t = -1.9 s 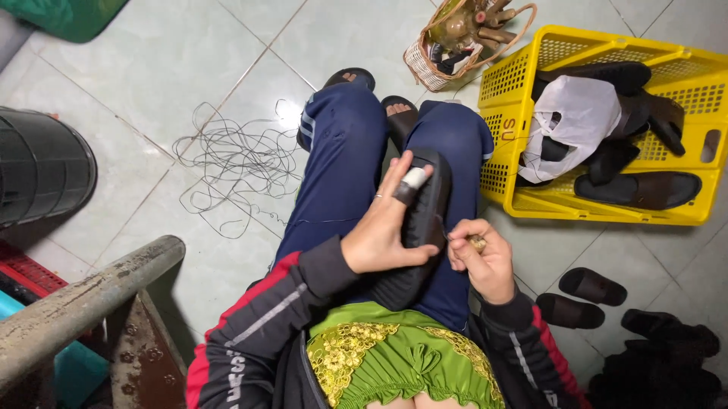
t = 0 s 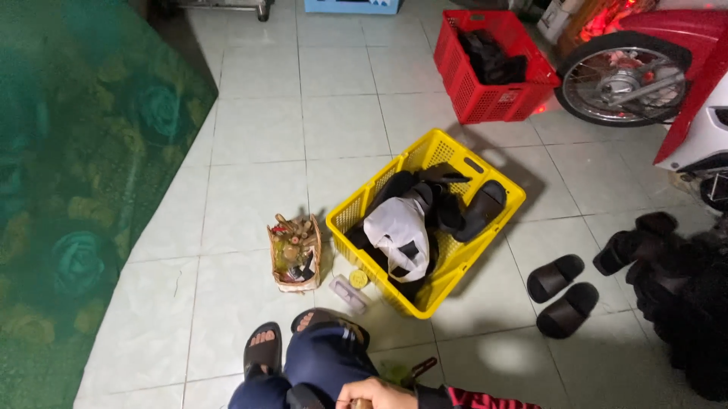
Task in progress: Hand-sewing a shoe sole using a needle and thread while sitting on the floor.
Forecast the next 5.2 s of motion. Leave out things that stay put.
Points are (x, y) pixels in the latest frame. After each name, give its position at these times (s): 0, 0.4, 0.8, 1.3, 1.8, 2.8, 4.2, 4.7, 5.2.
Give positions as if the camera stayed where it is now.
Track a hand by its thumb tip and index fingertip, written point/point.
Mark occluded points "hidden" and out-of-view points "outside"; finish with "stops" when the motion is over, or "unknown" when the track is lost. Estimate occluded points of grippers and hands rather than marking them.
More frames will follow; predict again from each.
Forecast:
black and brown slide sandal: hidden (302, 401) outside outside outside outside outside stops
wooden-handled sewing awl: (361, 403) outside outside (397, 318) outside (356, 407) (337, 407) outside outside
black sewing thread: hidden hidden hidden outside outside (284, 384) outside outside outside
right hand: outside outside outside (389, 301)/(385, 301) outside outside outside outside outside

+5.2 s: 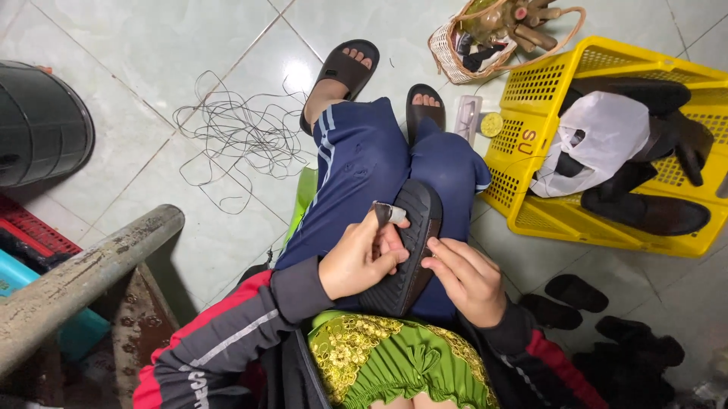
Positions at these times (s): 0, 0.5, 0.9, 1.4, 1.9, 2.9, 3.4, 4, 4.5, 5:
wooden-handled sewing awl: (436, 252) (454, 274) (453, 280) (425, 263) (487, 267) (449, 259) (454, 260) (447, 249) (446, 246) (441, 241)
black sewing thread: (398, 236) (433, 268) (424, 272) (404, 262) (434, 269) (406, 259) (400, 205) (388, 240) (393, 235) (392, 227)
left hand: (407, 254)/(408, 225) (438, 263)/(423, 263) (410, 280)/(401, 276) (397, 277)/(394, 270) (402, 286)/(388, 285) (398, 265)/(400, 269) (413, 114)/(436, 146) (400, 239)/(411, 182) (409, 254)/(415, 198) (409, 248)/(417, 189)
right hand: (424, 260)/(428, 239) (472, 284)/(446, 267) (454, 280)/(443, 280) (432, 272)/(427, 258) (493, 267)/(484, 249) (439, 268)/(424, 248) (426, 255)/(422, 247) (444, 255)/(426, 229) (444, 255)/(425, 231) (437, 256)/(424, 229)

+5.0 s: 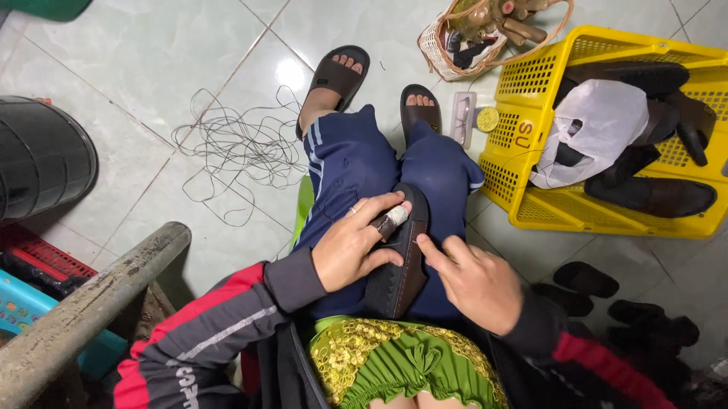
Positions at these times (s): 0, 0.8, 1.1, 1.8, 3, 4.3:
wooden-handled sewing awl: (438, 249) (430, 255) (437, 259) (435, 259) (459, 272) (436, 245)
black sewing thread: (387, 241) (386, 244) (392, 244) (414, 260) (394, 219) (379, 238)
left hand: (405, 260)/(409, 202) (394, 248)/(390, 243) (396, 254)/(398, 236) (412, 278)/(397, 281) (408, 136)/(424, 177) (404, 259)/(407, 200)
right hand: (435, 264)/(421, 238) (420, 261)/(423, 238) (443, 262)/(422, 244) (447, 267)/(432, 254) (429, 271)/(423, 262) (446, 258)/(419, 233)

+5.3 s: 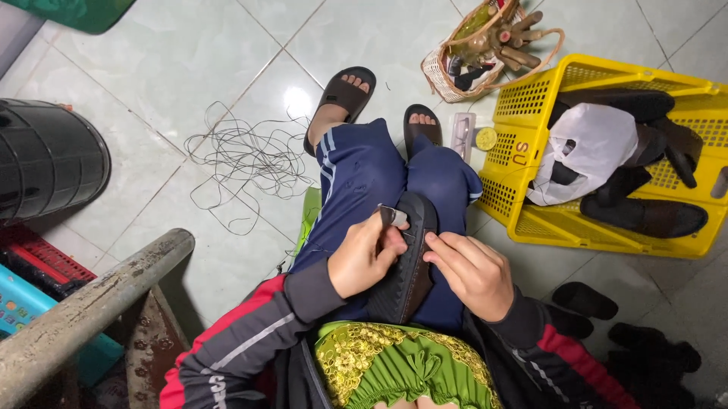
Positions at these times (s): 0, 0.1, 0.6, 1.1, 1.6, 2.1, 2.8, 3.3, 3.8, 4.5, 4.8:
wooden-handled sewing awl: (439, 248) (444, 249) (453, 270) (459, 264) (455, 269) (456, 260) (452, 245) (453, 242) (445, 241) (443, 243) (437, 238)
black sewing thread: (403, 235) (404, 238) (424, 257) (432, 253) (410, 256) (403, 193) (396, 237) (396, 233) stops
left hand: (403, 244)/(405, 222) (404, 253)/(405, 224) (425, 263)/(412, 269) (411, 284)/(409, 275) (400, 270)/(383, 273) (399, 97)/(426, 122) (408, 251)/(407, 201) (417, 251)/(411, 213) (417, 250)/(412, 215) (411, 251)/(402, 221) (415, 253)/(405, 218)
right hand: (428, 253)/(425, 236) (437, 252)/(429, 239) (465, 278)/(435, 260) (459, 271)/(449, 264) (435, 278)/(442, 238) (434, 253)/(428, 246) (452, 251)/(430, 229) (455, 254)/(430, 229) (453, 255)/(426, 229) (438, 254)/(421, 229) (425, 245)/(421, 226)

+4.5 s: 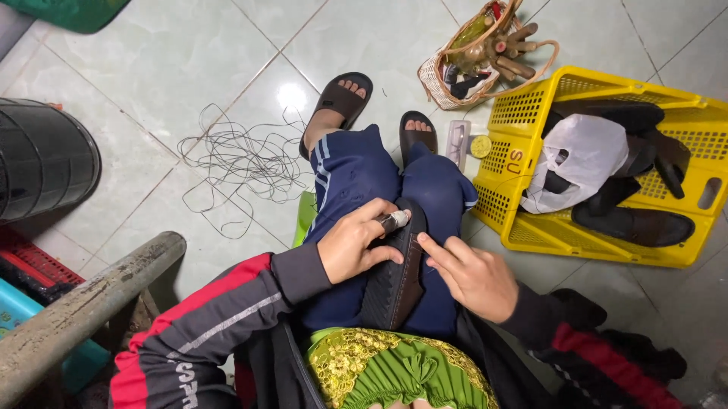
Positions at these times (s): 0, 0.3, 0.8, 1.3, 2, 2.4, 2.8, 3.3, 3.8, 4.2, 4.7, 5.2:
black and brown slide sandal: (395, 265) (396, 269) (399, 273) (411, 241) (414, 257) (433, 273) (425, 272) (417, 272) (421, 274) (439, 286) (439, 289) (417, 284)
wooden-handled sewing awl: (437, 250) (430, 244) (434, 245) hidden hidden (463, 261) (446, 276) (453, 272) (463, 269) (447, 254) (443, 276) (446, 249)
black sewing thread: (388, 240) (393, 237) hidden hidden hidden hidden hidden hidden hidden hidden hidden (420, 242)
left hand: (405, 257)/(396, 228) (409, 259)/(399, 225) (407, 278)/(391, 265) (390, 237)/(391, 211) (419, 247)/(434, 240) (447, 265)/(437, 252) (429, 260)/(421, 258) (416, 263)/(416, 255) (424, 272)/(421, 262) (437, 281)/(442, 263) (429, 245)/(432, 240) (430, 252)/(434, 210)
right hand: (432, 261)/(415, 236) (419, 251)/(415, 232) (422, 257)/(422, 232) (429, 256)/(430, 241) (471, 280)/(446, 264) (444, 259)/(446, 235) (423, 273)/(431, 280) (430, 271)/(431, 275) (440, 264)/(436, 269) (431, 254)/(424, 242) (428, 279)/(422, 280) (420, 244)/(419, 237)

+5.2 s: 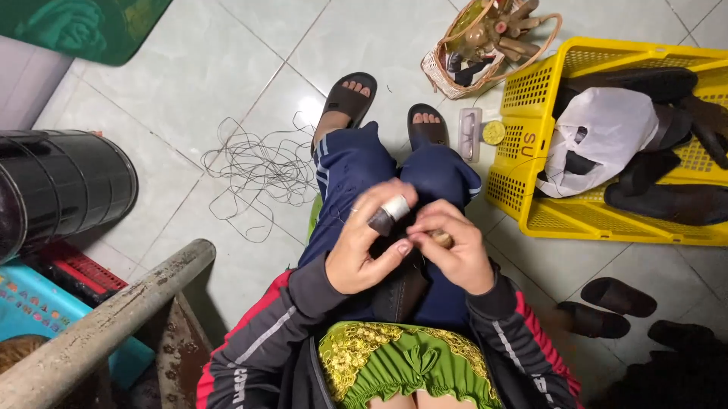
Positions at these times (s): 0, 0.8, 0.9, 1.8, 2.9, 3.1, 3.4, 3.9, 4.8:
black and brown slide sandal: (400, 273) (398, 245) (397, 241) (393, 254) (392, 262) (392, 261) (390, 258) (397, 254) (402, 264)
wooden-handled sewing awl: (439, 239) (478, 247) (477, 242) (434, 227) (423, 226) (429, 227) (427, 226) (439, 226) (447, 236)
black sewing thread: (407, 233) (390, 206) (390, 188) (382, 224) (387, 231) (388, 229) (387, 239) (395, 221) (422, 236)
left hand: (413, 241)/(413, 199) (368, 120)/(415, 143) (367, 87)/(421, 114) (394, 241)/(386, 187) (407, 253)/(405, 199) (397, 242)/(385, 218) (380, 246)/(390, 230) (399, 232)/(400, 214) (412, 255)/(405, 249)
right hand: (412, 235)/(411, 228) (451, 240)/(447, 237) (449, 234)/(445, 229) (446, 239)/(429, 215) (423, 236)/(413, 219) (428, 236)/(426, 225) (422, 236)/(415, 219) (452, 232)/(421, 218) (452, 245)/(442, 235)

